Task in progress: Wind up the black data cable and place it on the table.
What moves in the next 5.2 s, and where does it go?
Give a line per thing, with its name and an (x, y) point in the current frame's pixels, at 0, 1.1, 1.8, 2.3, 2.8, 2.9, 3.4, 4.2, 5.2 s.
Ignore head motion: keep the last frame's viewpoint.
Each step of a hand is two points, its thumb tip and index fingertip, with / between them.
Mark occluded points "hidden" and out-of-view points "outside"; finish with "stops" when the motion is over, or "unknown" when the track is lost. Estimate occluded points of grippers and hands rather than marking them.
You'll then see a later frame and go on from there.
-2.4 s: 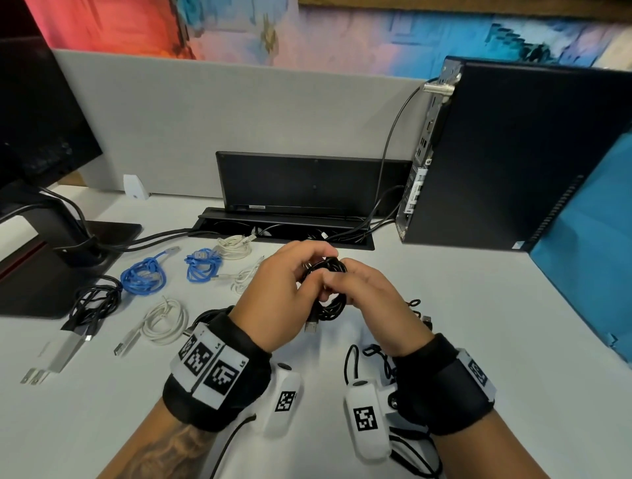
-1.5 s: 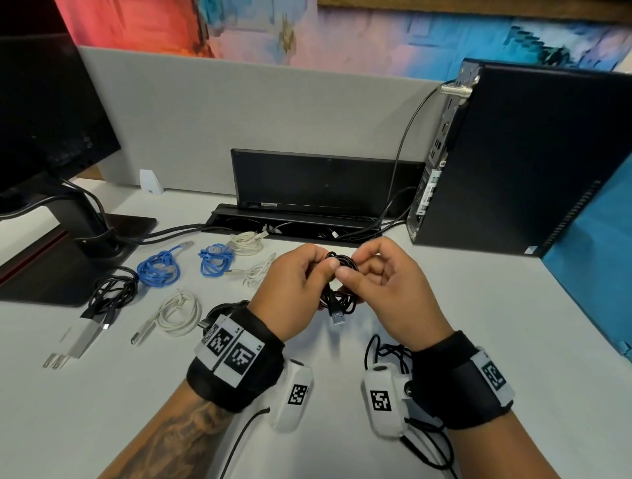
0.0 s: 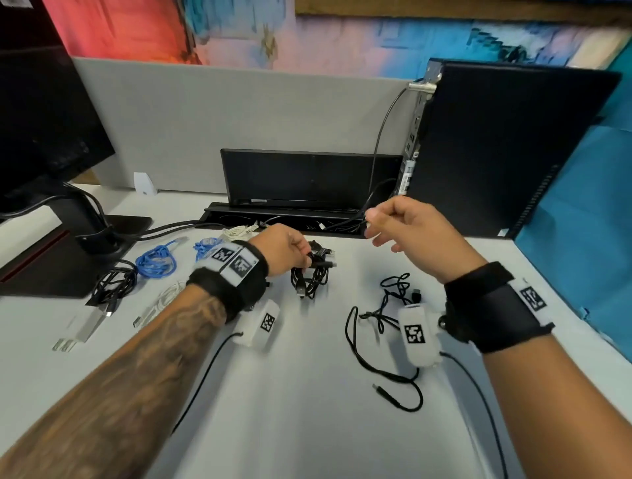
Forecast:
black data cable: (380, 321) (416, 352) (397, 318) (418, 286) (402, 265) (409, 265) (402, 271) (434, 286) (419, 295)
left hand: (310, 262)/(310, 261) (407, 239)/(389, 263) (360, 264)/(357, 288) (167, 107)/(190, 137) (325, 98)/(339, 128) (310, 94)/(322, 123) (365, 193)/(368, 195) (202, 138)/(213, 134) (356, 168)/(367, 169)
right hand: (368, 215)/(368, 228) (387, 266)/(394, 248) (382, 269)/(376, 266) (444, 299)/(454, 307) (402, 242)/(379, 240) (405, 233)/(378, 241) (405, 209)/(395, 205) (472, 216)/(473, 242) (444, 176)/(444, 200)

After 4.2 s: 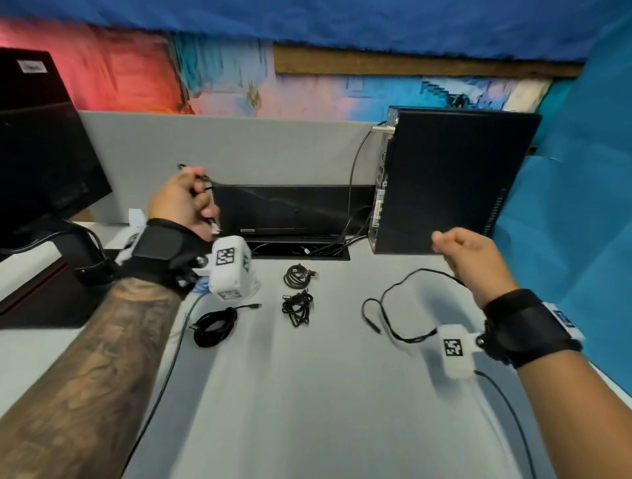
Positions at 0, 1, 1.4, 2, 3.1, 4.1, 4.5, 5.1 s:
black data cable: (397, 291) (379, 297) (371, 284) (308, 278) (350, 366) (338, 250) (317, 228) (338, 246)
left hand: (198, 177)/(208, 174) (328, 197)/(338, 198) (347, 216)/(343, 239) (302, 235)/(316, 234) (304, 227)/(315, 220) (310, 191)/(325, 194) (288, 175)/(293, 164) (321, 206)/(326, 216)
right hand: (431, 234)/(434, 256) (400, 201)/(402, 220) (362, 223)/(353, 211) (323, 272)/(311, 287) (337, 296)/(331, 310) (337, 205)/(329, 219) (315, 232)/(312, 248) (338, 206)/(329, 205)

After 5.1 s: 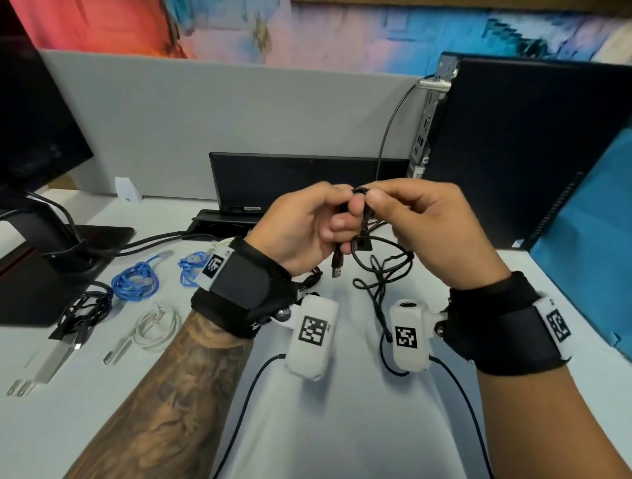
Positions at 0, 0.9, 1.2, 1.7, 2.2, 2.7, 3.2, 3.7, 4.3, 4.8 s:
black data cable: (370, 252) (362, 241) (362, 192) (305, 179) (294, 191) (399, 188) (326, 175) (289, 156) (324, 175) (349, 213)
left hand: (349, 194)/(357, 210) (356, 192)/(350, 219) (316, 154)/(312, 191) (219, 134)/(216, 133) (200, 143)/(188, 127) (348, 191)/(356, 222) (250, 138)/(253, 134) (298, 170)/(312, 169) (305, 146)/(325, 142) (339, 188)/(346, 206)
right hand: (374, 195)/(361, 193) (382, 201)/(372, 187) (379, 203)/(383, 191) (383, 227)/(386, 249) (383, 229)/(388, 247) (454, 153)/(443, 166) (381, 207)/(391, 219) (379, 201)/(376, 227) (353, 206)/(336, 220) (376, 198)/(369, 212)

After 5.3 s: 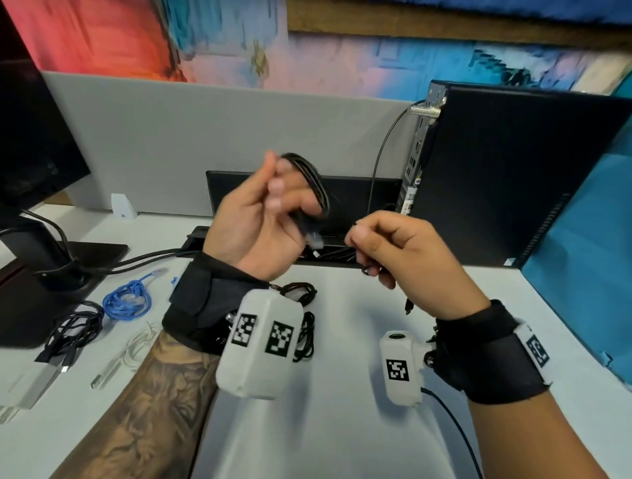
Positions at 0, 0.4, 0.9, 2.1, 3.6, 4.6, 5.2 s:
black data cable: (311, 188) (287, 184) (230, 181) (287, 197) (379, 329) (363, 327) (373, 331)
left hand: (283, 159)/(294, 170) (259, 160)/(261, 155) (212, 154)/(225, 153) (276, 176)/(290, 173) (383, 293)/(379, 319) (374, 322)/(379, 316) (370, 316)/(378, 319)
right hand: (353, 232)/(348, 247) (343, 246)/(345, 254) (338, 257)/(352, 272) (335, 263)/(337, 282) (386, 277)/(378, 291) (370, 310)/(360, 294) (399, 282)/(391, 283)

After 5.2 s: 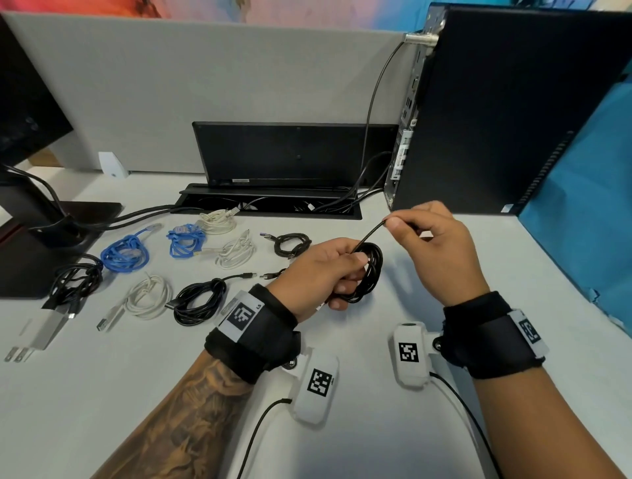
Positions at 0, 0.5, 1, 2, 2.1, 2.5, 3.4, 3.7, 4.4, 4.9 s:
black data cable: (363, 272) (356, 261) (353, 258) (363, 264) (367, 261) (359, 255) (357, 246) (368, 256) (380, 238) (375, 227)
left hand: (361, 256)/(368, 260) (351, 241)/(361, 243) (348, 238)/(341, 246) (354, 248)/(354, 247) (358, 250)/(361, 242) (347, 237)/(347, 237) (362, 240)/(366, 220) (363, 243)/(379, 243) (374, 240)/(388, 232) (366, 232)/(378, 208)
right hand: (390, 223)/(382, 224) (372, 246)/(366, 240) (351, 270)/(345, 227) (366, 251)/(368, 238) (369, 243)/(373, 235) (371, 226)/(371, 235) (382, 220)/(368, 214) (397, 210)/(381, 216) (414, 199)/(401, 216) (415, 194)/(399, 212)

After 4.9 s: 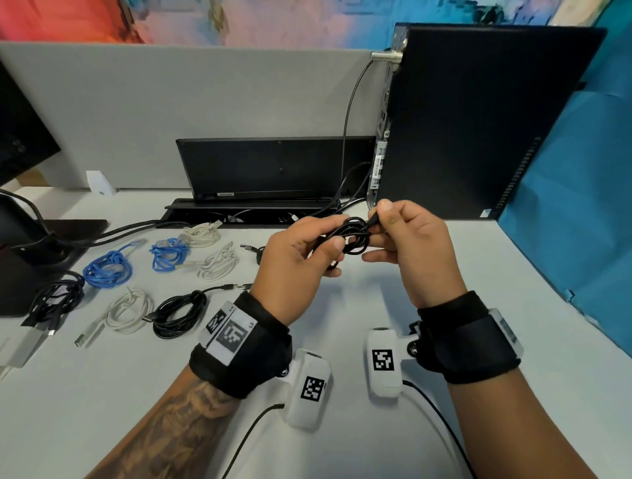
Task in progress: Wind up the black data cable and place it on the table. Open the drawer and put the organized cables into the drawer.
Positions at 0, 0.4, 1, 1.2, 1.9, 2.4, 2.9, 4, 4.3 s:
black data cable: (351, 235) (330, 230) (304, 260) (304, 260) hidden hidden hidden hidden hidden
left hand: (336, 239)/(347, 216) (328, 225)/(338, 213) (266, 252)/(268, 257) (174, 319)/(182, 321) outside unknown
right hand: (381, 202)/(367, 219) (343, 233)/(343, 229) (315, 251)/(328, 258) (295, 274)/(304, 267) outside outside outside outside outside

